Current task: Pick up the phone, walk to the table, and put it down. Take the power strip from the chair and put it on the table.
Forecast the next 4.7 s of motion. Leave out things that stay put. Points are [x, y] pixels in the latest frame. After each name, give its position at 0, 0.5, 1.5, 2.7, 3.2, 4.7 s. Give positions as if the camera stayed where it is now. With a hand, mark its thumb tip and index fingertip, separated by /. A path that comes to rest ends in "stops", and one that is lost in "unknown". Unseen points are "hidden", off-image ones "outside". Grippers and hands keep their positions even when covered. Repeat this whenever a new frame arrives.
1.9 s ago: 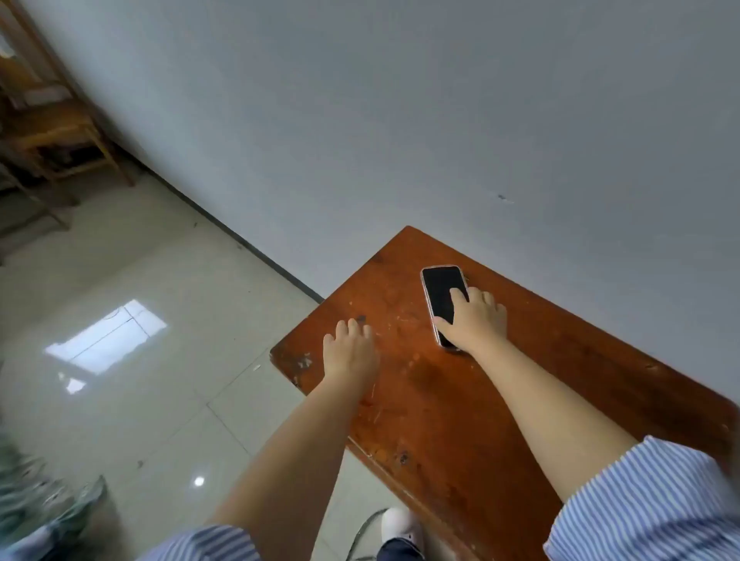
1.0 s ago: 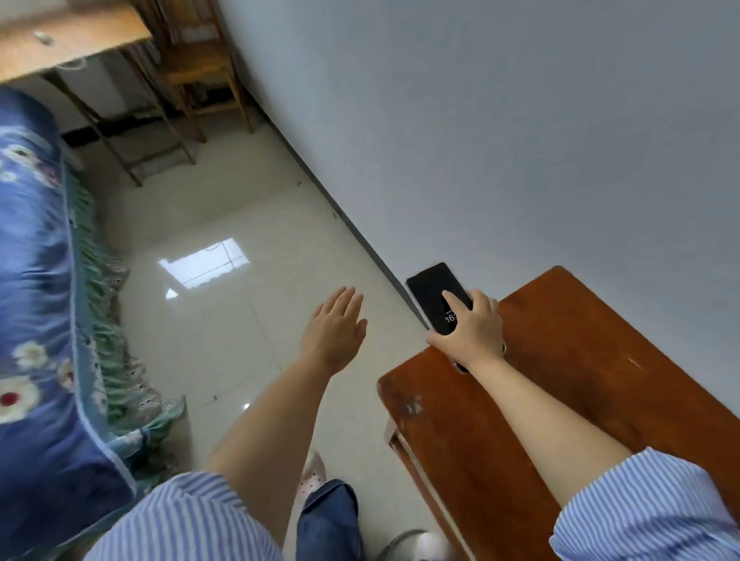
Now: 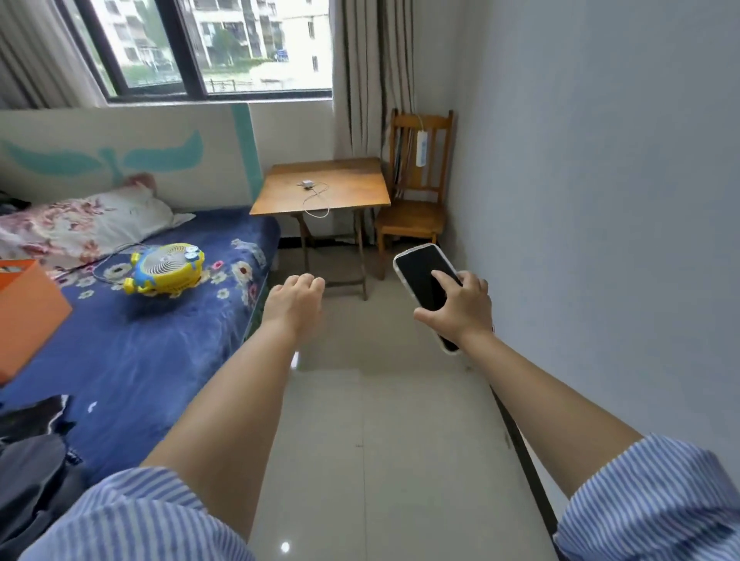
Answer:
black smartphone in clear case: [431, 289] [377, 179] [296, 151] [274, 195] stops
left hand: [316, 301]/[317, 283] [297, 180]/[292, 176] [254, 164]/[252, 164] [265, 206]/[259, 203] [304, 162]/[302, 164] [412, 115]/[410, 121]
right hand: [416, 309]/[434, 271] [365, 184]/[377, 167] [288, 152]/[296, 150] [270, 195]/[274, 189] [319, 158]/[322, 159] [432, 113]/[432, 114]

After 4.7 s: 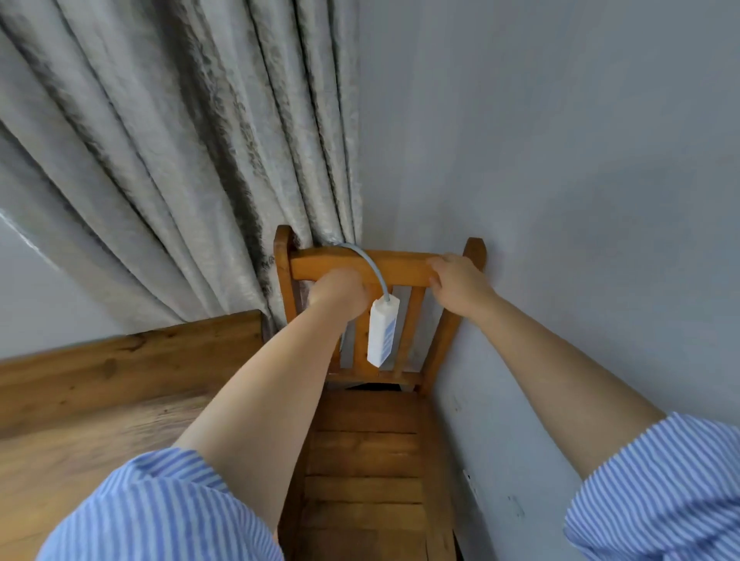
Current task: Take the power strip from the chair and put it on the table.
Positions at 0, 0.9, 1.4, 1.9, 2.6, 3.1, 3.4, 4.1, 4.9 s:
white power strip: [383, 331] [325, 355] [232, 373] [264, 318] [88, 529] outside outside outside [118, 411]
left hand: [359, 283]/[352, 293] [318, 247]/[331, 260] [265, 245]/[263, 266] [239, 224]/[237, 233] [104, 409]/[83, 436] outside outside outside [114, 429]/[123, 393]
right hand: [433, 277]/[430, 268] [401, 274]/[388, 246] [389, 271]/[383, 245] [388, 271]/[384, 241] [216, 372]/[189, 339] outside outside [189, 533]/[184, 531] [208, 389]/[215, 379]

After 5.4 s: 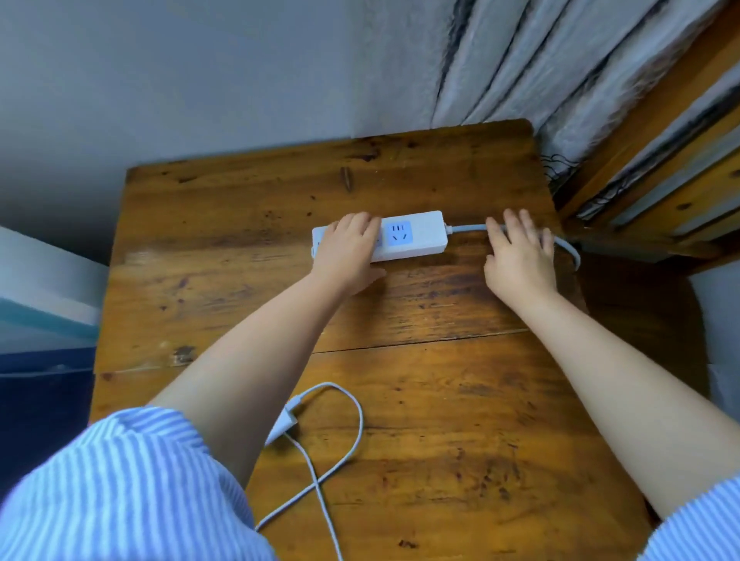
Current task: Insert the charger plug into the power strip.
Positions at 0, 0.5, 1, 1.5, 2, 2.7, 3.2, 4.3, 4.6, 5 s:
white charger plug: [280, 425] [280, 425] [262, 417] [386, 389] [410, 346] [384, 233] [374, 233] hidden hidden [370, 228]
white charging cable: [318, 481] [318, 481] [324, 490] [339, 509] [341, 496] [365, 414] [360, 411] [357, 407] stops
left hand: [383, 270]/[376, 218] [277, 423]/[263, 390] [281, 506]/[278, 491] [314, 448]/[294, 427] [321, 380]/[300, 352] [333, 312]/[299, 291] stops
right hand: [495, 253]/[492, 214] [371, 381]/[354, 363] [303, 401]/[287, 389] [410, 407]/[407, 361] [406, 366]/[418, 321] [389, 237]/[378, 214] [375, 230]/[363, 211] [367, 246]/[354, 225] [369, 246]/[359, 227] [368, 245]/[356, 212]

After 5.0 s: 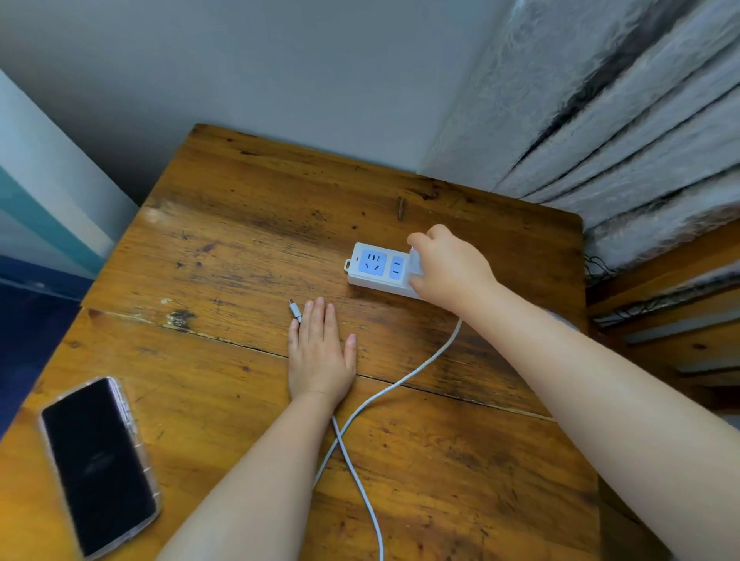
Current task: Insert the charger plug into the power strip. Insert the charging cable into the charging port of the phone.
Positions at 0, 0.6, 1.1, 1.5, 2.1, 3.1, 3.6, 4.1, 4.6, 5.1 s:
black smartphone in clear case: [99, 466] [99, 466] [94, 466] [95, 465] [136, 484] [185, 479] [183, 480] [181, 483] [183, 488] [180, 463]
white charging cable: [341, 435] [343, 437] [321, 457] [308, 480] [285, 531] [291, 530] [288, 541] [286, 554] [287, 550] [296, 540]
left hand: [349, 330]/[324, 297] [226, 419]/[232, 387] [89, 518]/[164, 445] [87, 504]/[171, 446] [142, 527]/[165, 426] [177, 540]/[197, 441] [176, 543]/[191, 443] [172, 551]/[187, 449] [162, 559]/[188, 455] [181, 510]/[217, 415]
right hand: [411, 278]/[409, 243] [346, 394]/[355, 394] [303, 381]/[295, 366] [260, 398]/[276, 380] [256, 465]/[257, 454] [266, 467]/[267, 474] [263, 480]/[262, 492] [254, 492]/[251, 520] [255, 497]/[254, 520] [258, 474]/[257, 481]

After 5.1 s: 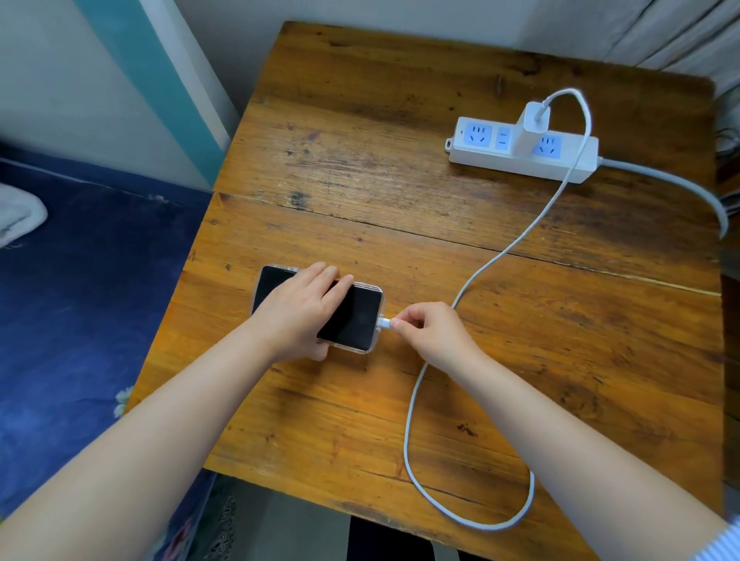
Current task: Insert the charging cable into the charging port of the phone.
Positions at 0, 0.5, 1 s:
black smartphone in clear case: [319, 308] [336, 246] [337, 241]
white charging cable: [424, 368] [438, 344] [440, 338]
left hand: [322, 346]/[345, 271] [339, 282]/[373, 213] [355, 282]/[364, 225]
right hand: [387, 315]/[384, 325] [426, 280]/[423, 279] [427, 283]/[426, 271]

